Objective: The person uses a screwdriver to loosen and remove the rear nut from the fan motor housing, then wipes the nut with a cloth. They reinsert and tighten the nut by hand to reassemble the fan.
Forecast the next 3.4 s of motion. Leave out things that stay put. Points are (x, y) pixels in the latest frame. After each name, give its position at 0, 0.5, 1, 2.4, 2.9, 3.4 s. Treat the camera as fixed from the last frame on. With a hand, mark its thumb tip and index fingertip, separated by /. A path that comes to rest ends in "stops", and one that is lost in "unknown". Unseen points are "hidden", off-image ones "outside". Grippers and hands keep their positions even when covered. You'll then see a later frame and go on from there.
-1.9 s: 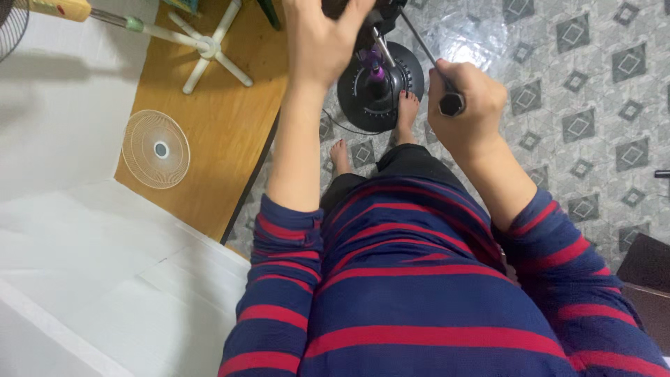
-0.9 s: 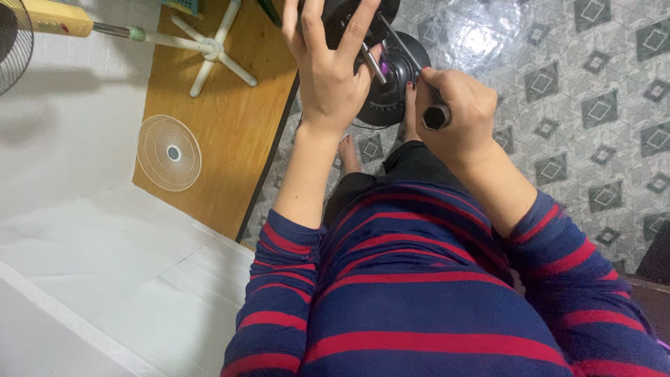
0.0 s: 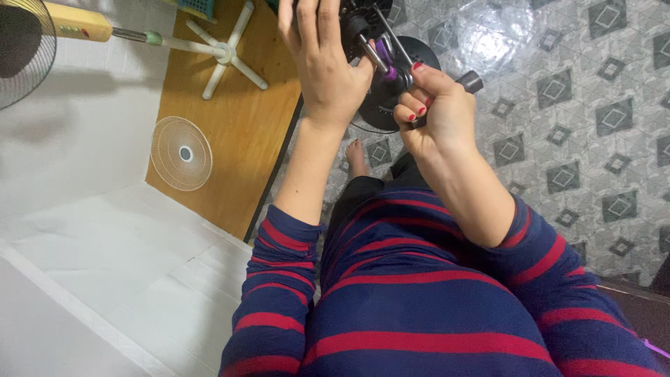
T-handle screwdriver: (421, 82) (434, 78) (426, 73) (426, 87) (425, 82) (428, 82)
black stand fan with bare motor housing: (354, 19) (335, 6) (346, 15) hidden (353, 22) (354, 23)
left hand: (376, 39)/outside outside outside unknown
right hand: (423, 66)/(426, 69) (424, 74)/(425, 73) (428, 94)/(430, 72) (422, 87)/(428, 83) (417, 77)/(425, 77) (419, 77)/(428, 77)

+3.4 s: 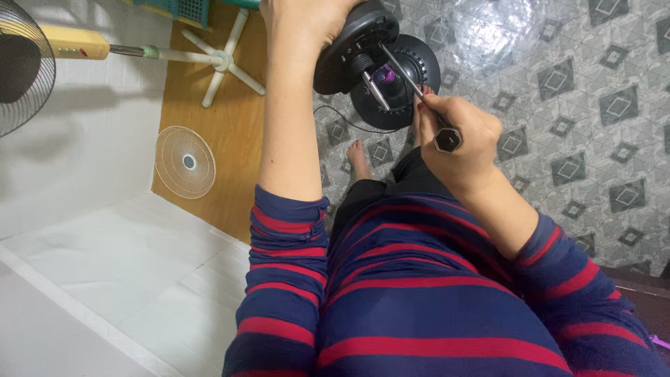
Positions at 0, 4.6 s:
T-handle screwdriver: (429, 107) (377, 151)
black stand fan with bare motor housing: (354, 44) (232, 74)
right hand: (421, 102)/(429, 103) (431, 115)/(437, 118)

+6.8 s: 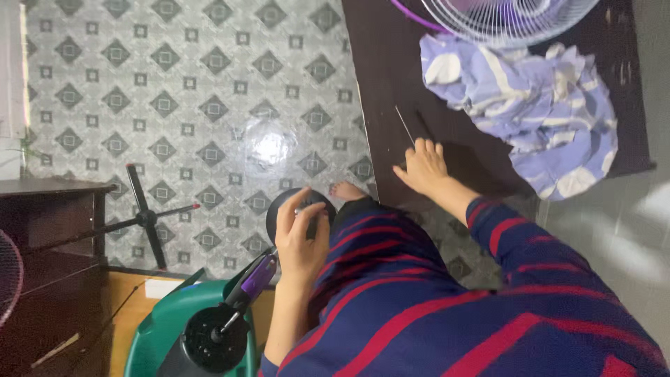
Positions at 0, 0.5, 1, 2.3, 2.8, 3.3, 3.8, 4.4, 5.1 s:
lavender and white patterned cloth: (529, 105) (529, 105) (520, 135) stops
white wire rear fan grille: (508, 13) (508, 13) (508, 13) (508, 15) (499, 39) (446, 43) (496, 34) (337, 20) outside
black plastic ring nut: hidden hidden hidden hidden hidden (449, 114) (449, 114) (449, 114) (394, 69)
left hand: (324, 215)/(320, 207) (326, 213)/(324, 202) (326, 217)/(325, 205) (335, 217)/(335, 204) (340, 212)/(341, 197) (341, 209)/(340, 196) (337, 208)/(337, 194) (303, 148)/(266, 116) (221, 147)/(181, 109)
right hand: (393, 169)/(409, 157) (394, 164)/(409, 147) (467, 112)/(492, 96) (499, 77)/(492, 79) (489, 98)/(486, 89) (460, 134)/(461, 135) (511, 121)/(506, 120) (404, 131)/(397, 130) (388, 72)/(392, 66)

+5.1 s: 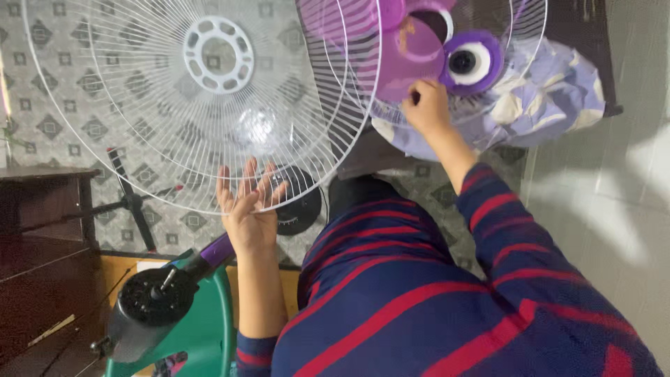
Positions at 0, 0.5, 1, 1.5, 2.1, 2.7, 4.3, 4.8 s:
lavender and white patterned cloth: (518, 105) (518, 105) (518, 105) (518, 105) (518, 105) (518, 105) (546, 186) (463, 227)
white wire rear fan grille: (215, 57) (213, 53) (242, 69) (467, 53) (486, 50) (478, 99) stops
purple plastic fan blade: (382, 26) (372, 40) (505, 53) (612, 67) (490, 38) (456, 88) stops
black plastic ring nut: (416, 97) (482, 74) (585, 38) outside (546, 104) (503, 121) (297, 233) (300, 241)
left hand: (255, 197)/(223, 167) (252, 198)/(216, 168) (274, 194)/(240, 169) (399, 138)/(382, 110) (425, 136)/(421, 116) (414, 163)/(416, 147) (279, 222)/(293, 206) (277, 215)/(289, 212)
right hand: (412, 100)/(415, 93) (398, 74)/(419, 58) (551, 53)/(555, 42) outside (527, 81)/(527, 76) (577, 62)/(492, 87) (554, 172)/(585, 152) unknown

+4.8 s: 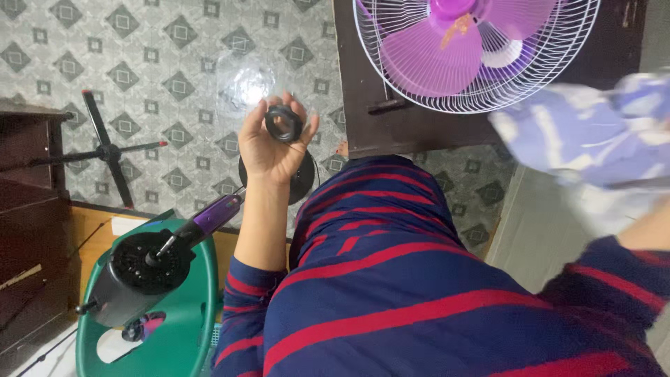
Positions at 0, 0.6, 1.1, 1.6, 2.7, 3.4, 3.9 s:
lavender and white patterned cloth: (458, 137) (309, 127) (239, 158) (211, 134) (136, 40) (142, 155) (159, 152)
black plastic ring nut: (283, 123) (304, 153) hidden hidden (160, 159) (184, 159) (199, 159)
left hand: (256, 101)/(270, 101) (282, 145)/(297, 124) (293, 149)/(297, 141) (271, 120)/(273, 115) (154, 164)/(141, 142) (192, 142)/(174, 144) (203, 143)/(187, 147)

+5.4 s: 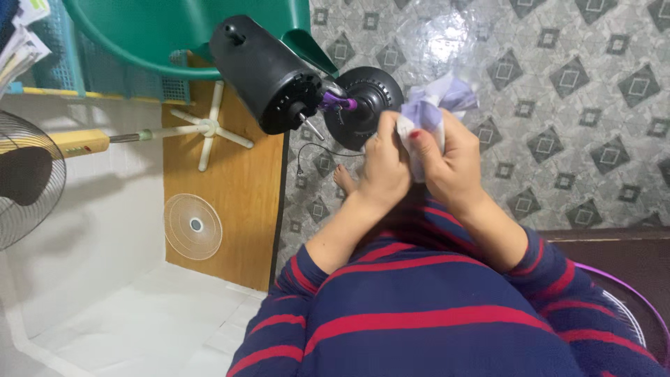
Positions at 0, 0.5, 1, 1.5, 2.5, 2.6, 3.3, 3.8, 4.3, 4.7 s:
lavender and white patterned cloth: (429, 113) (416, 125) (475, 95) (482, 113) (350, 150) (349, 152) (364, 159) (338, 208) (319, 220) (303, 220)
black plastic ring nut: hidden (394, 124) (414, 125) (410, 135) (380, 145) (377, 145) (295, 220) (272, 237) stops
left hand: (406, 130)/(402, 121) (402, 131)/(400, 121) (412, 136)/(416, 134) (383, 115)/(407, 114) (363, 149)/(383, 124) (365, 159)/(372, 132) (303, 207)/(283, 205) (239, 227)/(254, 207) (230, 220)/(266, 227) (234, 234)/(277, 203)
right hand: (414, 132)/(412, 120) (422, 134)/(414, 118) (516, 76)/(496, 76) (527, 80)/(514, 91) (384, 134)/(377, 134) (380, 131)/(376, 134) (397, 124)/(393, 135) (359, 193)/(352, 183) (315, 234)/(317, 226) (283, 253)/(268, 248)

